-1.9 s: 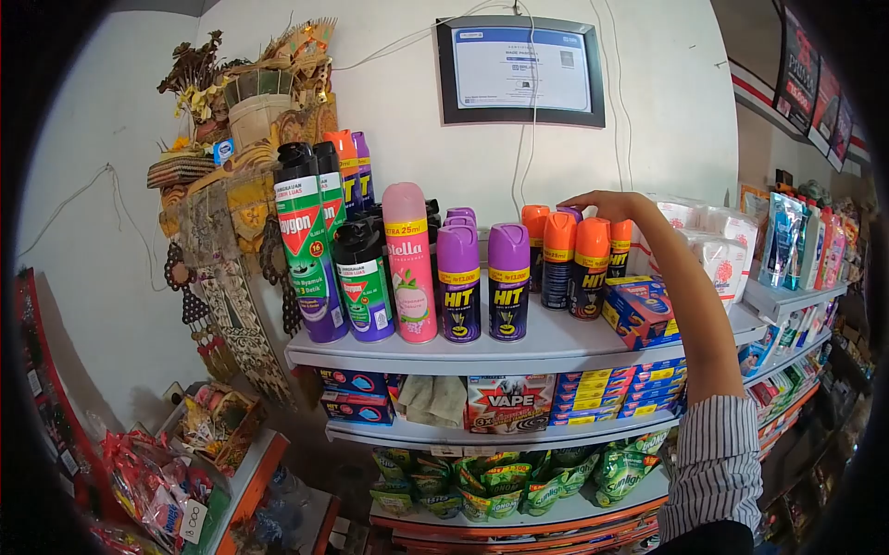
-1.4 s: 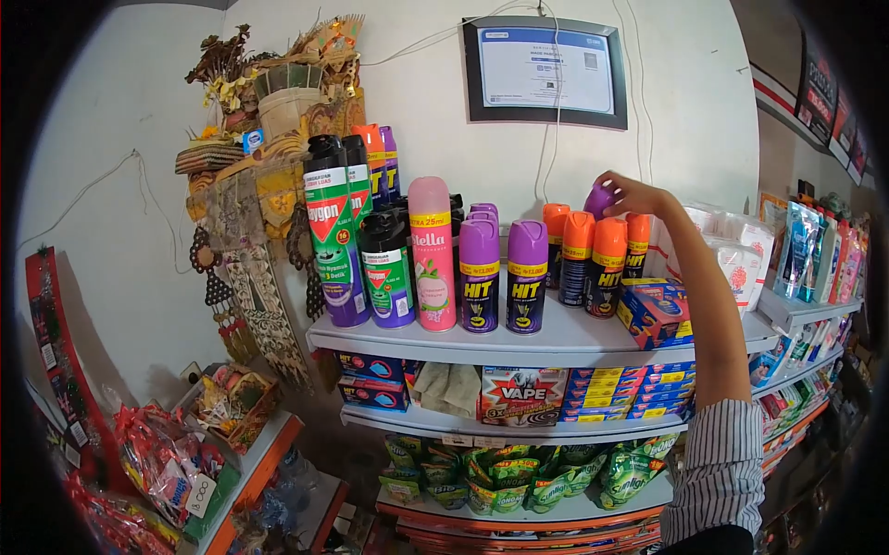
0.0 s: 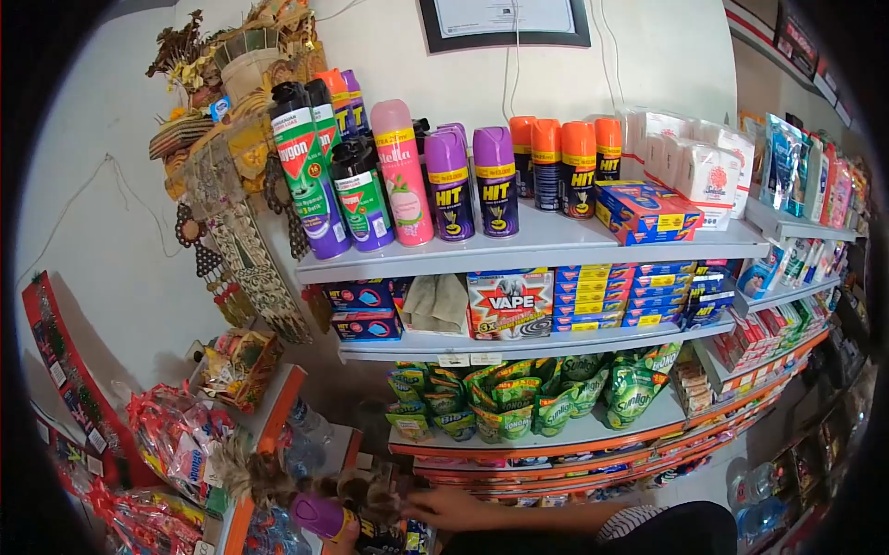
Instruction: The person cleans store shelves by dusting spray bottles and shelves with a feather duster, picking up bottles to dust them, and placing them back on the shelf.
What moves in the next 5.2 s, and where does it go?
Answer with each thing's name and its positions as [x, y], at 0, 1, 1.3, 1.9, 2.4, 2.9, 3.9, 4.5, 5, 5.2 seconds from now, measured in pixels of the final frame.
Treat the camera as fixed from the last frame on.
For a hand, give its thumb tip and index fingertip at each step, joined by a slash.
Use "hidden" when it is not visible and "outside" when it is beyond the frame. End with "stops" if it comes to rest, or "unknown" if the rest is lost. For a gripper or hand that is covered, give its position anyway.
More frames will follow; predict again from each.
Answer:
purple HIT spray can: [338, 524] [341, 465] [331, 465] [314, 469] [303, 473] [314, 477] [277, 474] [307, 468] [313, 477] [296, 475]
brown feather duster: [326, 488] [359, 411] [347, 445] [349, 465] [336, 465] [325, 414] [304, 438] [310, 399] [321, 413] [372, 376]
left hand: [359, 499]/[348, 474] [308, 456]/[336, 443] [304, 458]/[332, 448] [300, 462]/[323, 452] [298, 467]/[318, 458] [339, 485]/[311, 469] [260, 470]/[271, 456] [317, 474]/[288, 455] [314, 490]/[295, 466] [313, 482]/[289, 466]
right hand: [405, 515]/[411, 510] [432, 493]/[424, 476] [429, 504]/[418, 493] [429, 521]/[422, 508] [423, 516]/[417, 502] [417, 497]/[408, 485] [388, 513]/[383, 499] [400, 474]/[399, 458] [420, 477]/[413, 469] [434, 460]/[432, 448]

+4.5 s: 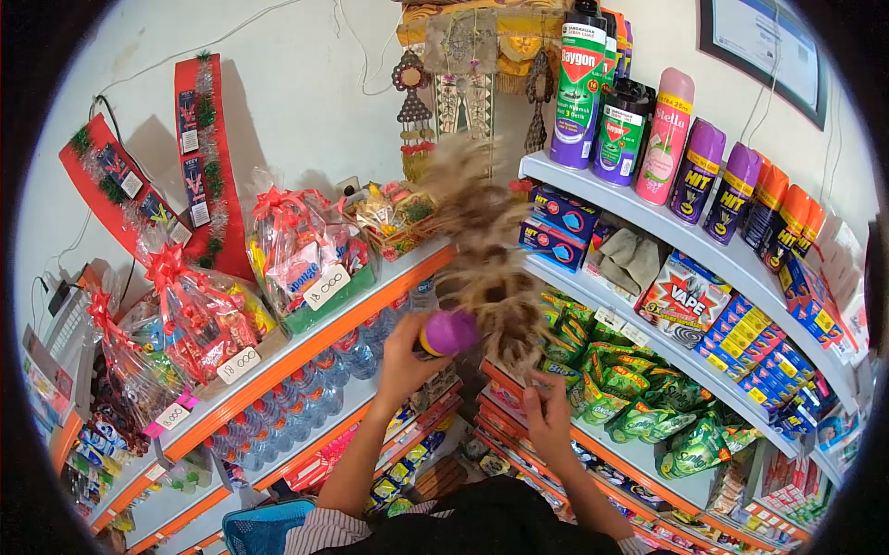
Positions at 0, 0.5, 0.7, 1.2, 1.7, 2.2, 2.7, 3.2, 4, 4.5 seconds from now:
purple HIT spray can: [442, 336] [438, 347] [424, 337] [449, 344] [453, 334] [441, 339] [439, 338] [433, 335] [446, 372] [492, 384]
brown feather duster: [492, 275] [492, 293] [557, 288] [486, 329] [497, 333] [510, 319] [527, 316] [473, 325] [467, 337] [451, 340]
left hand: [447, 347]/[432, 314] [427, 360]/[431, 327] [434, 352]/[425, 324] [437, 327]/[459, 330] [436, 319]/[465, 325] [427, 327]/[450, 330] [422, 325]/[447, 328] [419, 324]/[444, 325] [433, 368]/[458, 355] [495, 390]/[492, 376]
right hand: [529, 389]/[535, 374] [543, 402]/[540, 391] [561, 394]/[564, 382] [525, 428]/[528, 417] [534, 429]/[534, 417] [528, 420]/[528, 411] [529, 412]/[532, 402] [502, 427]/[502, 413] [499, 418]/[500, 405] [482, 421]/[509, 391]

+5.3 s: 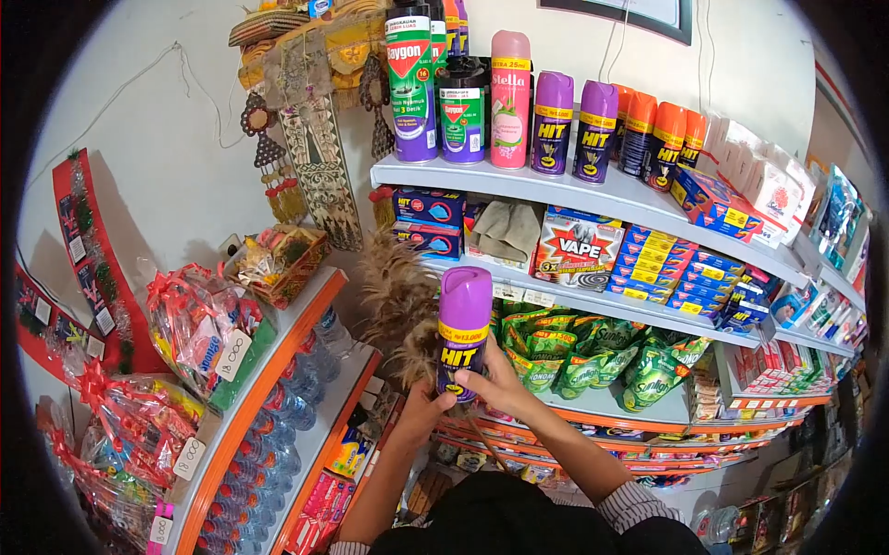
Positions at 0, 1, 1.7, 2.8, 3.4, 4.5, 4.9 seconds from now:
purple HIT spray can: [463, 334] outside [599, 72] [588, 86] stops
brown feather duster: [411, 330] [328, 321] [282, 399] [280, 402] [283, 407] [286, 420] [285, 418]
left hand: [453, 392]/[454, 371] [381, 366]/[371, 347] [327, 419]/[328, 415] [323, 423]/[324, 423] [323, 427]/[324, 422] [323, 436]/[319, 430] [326, 438]/[327, 431]
right hand: [454, 373]/[458, 325] outside [600, 73]/[593, 57] [584, 80]/[584, 83] [591, 57]/[608, 55] [585, 98]/[598, 82] [585, 100]/[598, 82]

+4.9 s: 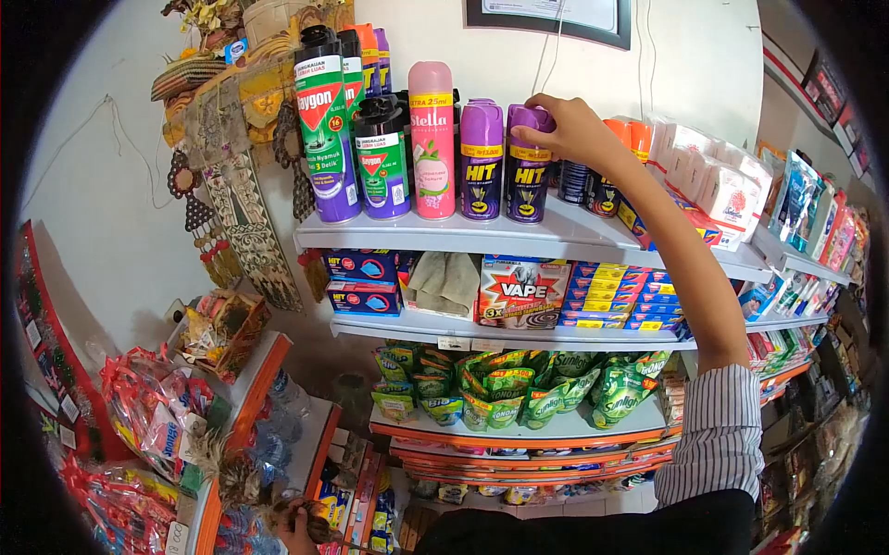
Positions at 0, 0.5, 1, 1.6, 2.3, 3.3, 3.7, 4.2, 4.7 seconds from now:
brown feather duster: [256, 494] [163, 385] [99, 258] hidden [38, 264] [67, 266] [114, 250] [181, 344] [209, 331]
left hand: [299, 509]/[299, 501] [206, 425]/[201, 422] [127, 288]/[114, 271] unknown
right hand: [516, 133]/[530, 108] [408, 141]/[412, 79] unknown

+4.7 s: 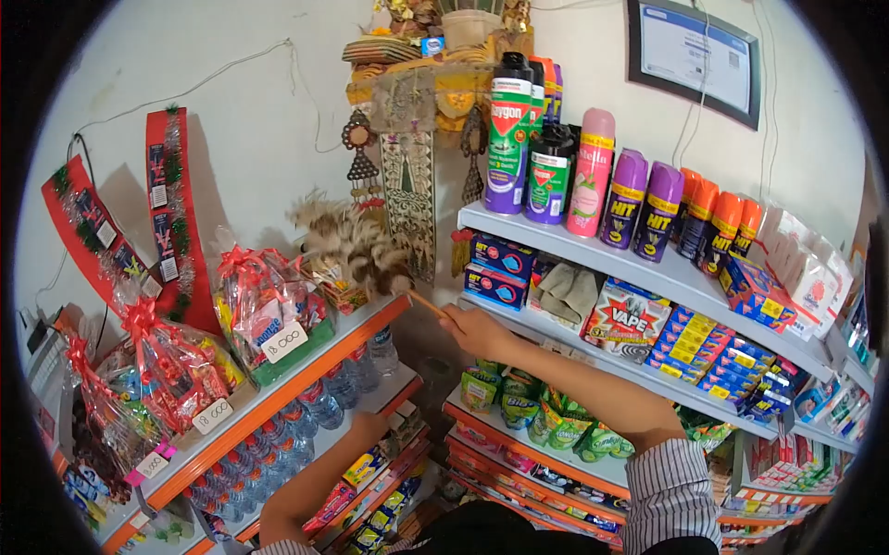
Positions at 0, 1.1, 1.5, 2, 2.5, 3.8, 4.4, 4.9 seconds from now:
brown feather duster: [367, 255] outside outside hidden [790, 68] [755, 137] [793, 120] [440, 294]
orange HIT spray can: [720, 233] [720, 233] [720, 233] [720, 233] [720, 233] [727, 229] [736, 224] [457, 366]
right hand: [442, 319]/[446, 316] [596, 65]/[594, 51] [705, 82]/[707, 81] [811, 78]/[811, 87] [827, 150]/[831, 154] [718, 204]/[730, 217] [734, 214]/[737, 214] [568, 376]/[562, 379]

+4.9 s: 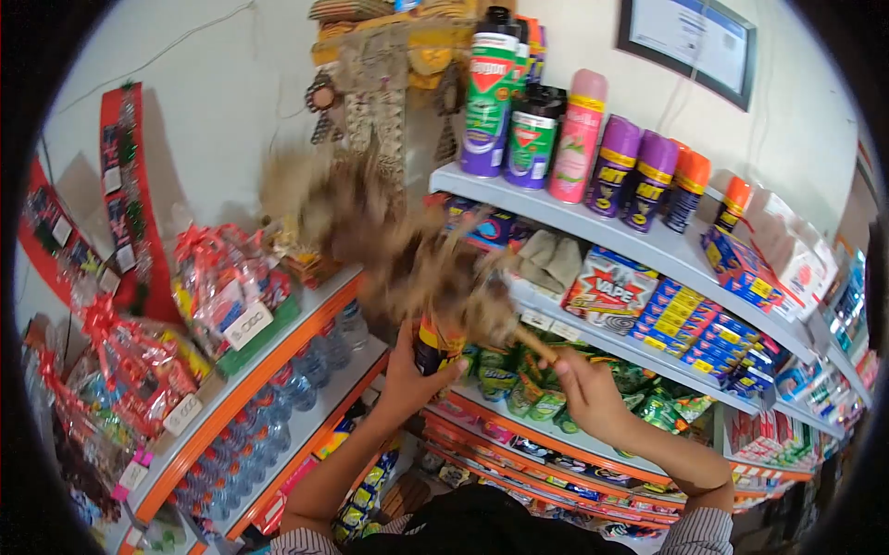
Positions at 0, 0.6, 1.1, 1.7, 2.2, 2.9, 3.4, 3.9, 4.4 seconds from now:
brown feather duster: [417, 266] [407, 279] [415, 295] [406, 340] [456, 318] [449, 328] [446, 315] [458, 302] [447, 323]
orange HIT spray can: [436, 344] [392, 349] [392, 349] [395, 343] [398, 339] [407, 314] [404, 314] [419, 330] [430, 356]
left hand: [464, 364]/[434, 327] [397, 370]/[371, 336] [387, 346]/[402, 347] [375, 327]/[401, 328] [377, 321]/[409, 326] [403, 306]/[431, 314] [397, 306]/[431, 310] [405, 313]/[436, 318] [422, 322]/[451, 329]
right hand: [562, 356]/[555, 358] [512, 370]/[503, 367] [504, 411]/[498, 396] [490, 448]/[480, 435] [487, 451]/[478, 438] [505, 448]/[497, 440] [505, 446]/[499, 432] [504, 438]/[504, 426] [506, 449]/[495, 444]

